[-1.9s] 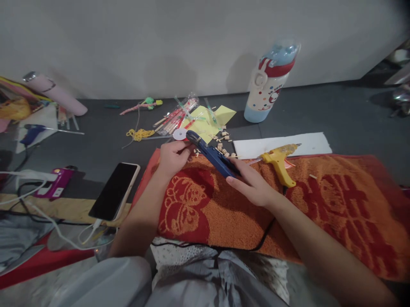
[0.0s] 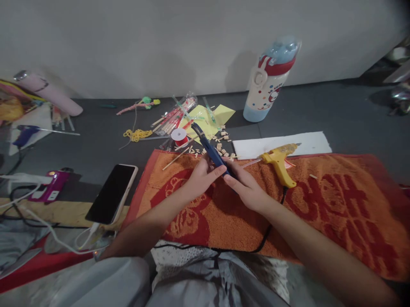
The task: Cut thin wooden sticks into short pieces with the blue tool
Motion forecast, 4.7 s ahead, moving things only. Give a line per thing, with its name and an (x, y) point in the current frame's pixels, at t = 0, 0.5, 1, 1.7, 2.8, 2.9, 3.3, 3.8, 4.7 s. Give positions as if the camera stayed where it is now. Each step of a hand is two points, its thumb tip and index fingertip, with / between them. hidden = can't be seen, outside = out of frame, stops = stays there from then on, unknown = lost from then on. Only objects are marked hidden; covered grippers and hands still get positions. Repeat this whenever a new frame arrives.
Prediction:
blue cutting pliers: (211, 151) (208, 151) (211, 151) (210, 157) (211, 157) (211, 156) (210, 157) (210, 157) (206, 160)
short thin wooden stick: (172, 153) (172, 153) (172, 153) (186, 145) (187, 146) (187, 146) (186, 146) (187, 146) (179, 147)
right hand: (224, 175)/(218, 158) (222, 176)/(215, 158) (223, 174)/(219, 159) (226, 179)/(220, 161) (223, 182)/(221, 162) (222, 183)/(221, 161) (220, 185)/(222, 160) (221, 184)/(222, 159) (223, 190)/(217, 160)

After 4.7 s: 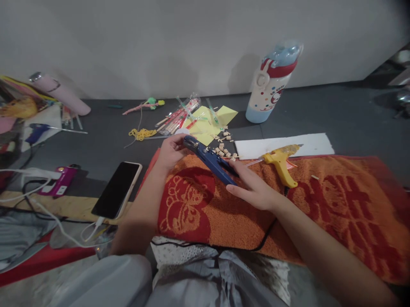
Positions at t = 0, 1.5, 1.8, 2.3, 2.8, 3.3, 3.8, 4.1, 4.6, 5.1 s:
blue cutting pliers: (209, 159) (209, 159) (209, 160) (210, 166) (209, 165) (210, 167) (212, 156) stops
left hand: (197, 150)/(194, 141) (197, 150)/(195, 143) (197, 150)/(195, 142) (195, 153)/(190, 146) (193, 154)/(189, 146) (192, 154)/(188, 147) (199, 147)/(193, 154) (198, 148)/(193, 156) (199, 145)/(195, 154) (195, 145)/(194, 149)
right hand: (225, 187)/(220, 159) (223, 189)/(218, 160) (224, 189)/(218, 162) (228, 190)/(214, 167) (227, 191)/(215, 166) (228, 189)/(214, 169) (223, 185)/(223, 159) stops

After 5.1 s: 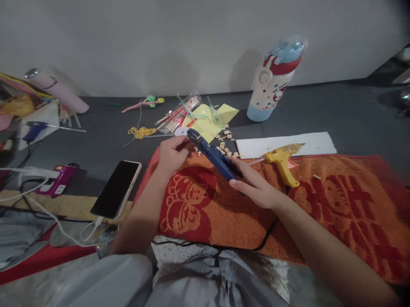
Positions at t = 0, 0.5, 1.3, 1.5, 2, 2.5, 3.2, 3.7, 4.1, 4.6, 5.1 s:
blue cutting pliers: (212, 155) (212, 154) (212, 154) (213, 154) (213, 153) (212, 155) (214, 153) (213, 154) (213, 154) (220, 145) (213, 149)
short thin wooden stick: (190, 142) (190, 142) (190, 142) (190, 142) (190, 142) (189, 146) (191, 144) (191, 144) (191, 144) (197, 135) (182, 151)
left hand: (195, 144)/(194, 148) (194, 143)/(195, 146) (196, 141)/(195, 148) (197, 140)/(195, 149) (198, 141)/(196, 150) (197, 142)/(194, 151) (194, 145)/(196, 148) (198, 144)/(195, 155) (198, 144)/(196, 155) (203, 145)/(196, 148) (229, 168)/(226, 155)
right hand: (229, 182)/(222, 158) (229, 179)/(223, 158) (230, 178)/(222, 157) (230, 178)/(223, 157) (230, 179)/(223, 158) (230, 180)/(222, 157) (230, 175)/(223, 158) (230, 178)/(223, 158) (231, 177)/(224, 158) (233, 169)/(228, 154) (228, 177)/(221, 157)

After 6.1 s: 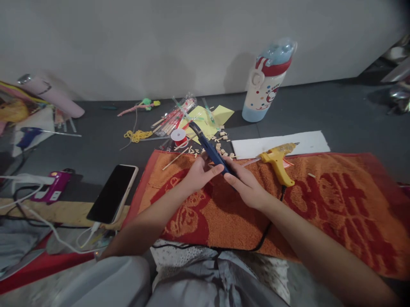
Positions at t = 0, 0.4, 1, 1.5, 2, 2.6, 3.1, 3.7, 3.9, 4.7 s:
short thin wooden stick: (177, 153) (191, 141) (188, 147) (189, 146) (188, 148) (189, 148) (182, 150) stops
left hand: (224, 166)/(221, 155) (192, 144)/(193, 143) (187, 149)/(194, 147) (191, 147)/(192, 156) (195, 146)/(192, 161) (189, 151)/(191, 159) (210, 156)/(205, 162) (222, 165)/(221, 158) (223, 164)/(220, 158) (223, 161)/(221, 158)

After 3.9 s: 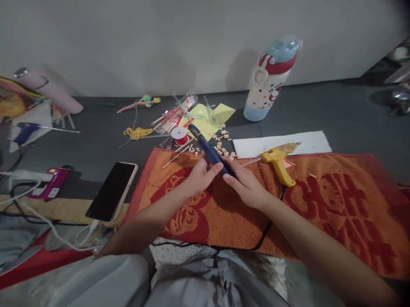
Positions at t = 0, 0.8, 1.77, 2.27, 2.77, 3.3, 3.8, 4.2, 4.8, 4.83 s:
blue cutting pliers: (209, 150) (210, 149) (229, 137) (234, 134) (240, 130) (235, 148) (231, 148) (228, 148) stops
left hand: (224, 163)/(221, 157) (224, 159)/(222, 156) (312, 137)/(306, 144) (321, 117)/(321, 119) (319, 121)/(320, 121) (242, 116)/(241, 117) (186, 147)/(188, 148) (127, 137)/(131, 133) (120, 137)/(120, 140) (119, 138)/(119, 140)
right hand: (223, 176)/(218, 157) (224, 171)/(217, 158) (239, 150)/(231, 161) unknown

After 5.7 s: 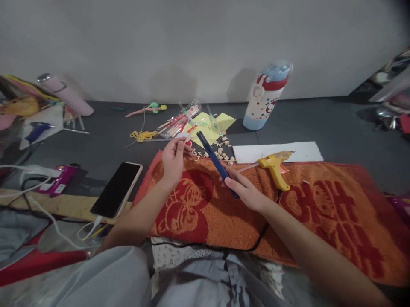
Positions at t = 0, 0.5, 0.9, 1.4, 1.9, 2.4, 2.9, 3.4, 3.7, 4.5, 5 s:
short thin wooden stick: (186, 141) (191, 144) (193, 148) (193, 148) (193, 148) (193, 148) (192, 149) (190, 147) (183, 153) stops
left hand: (185, 139)/(187, 139) (190, 143)/(192, 145) (195, 146)/(198, 148) (194, 145)/(197, 147) (194, 145)/(197, 150) (194, 145)/(197, 149) (194, 144)/(195, 148) (189, 143)/(193, 146) (214, 165)/(217, 159) (226, 179)/(228, 167) (227, 180)/(228, 167)
right hand: (225, 175)/(218, 169) (222, 180)/(216, 166) (222, 180)/(215, 169) (223, 177)/(215, 166) (225, 177)/(216, 166) (224, 177)/(216, 166) (223, 177)/(216, 166) (227, 173)/(218, 163) (227, 175)/(217, 162) (226, 183)/(219, 164) (226, 184)/(218, 164)

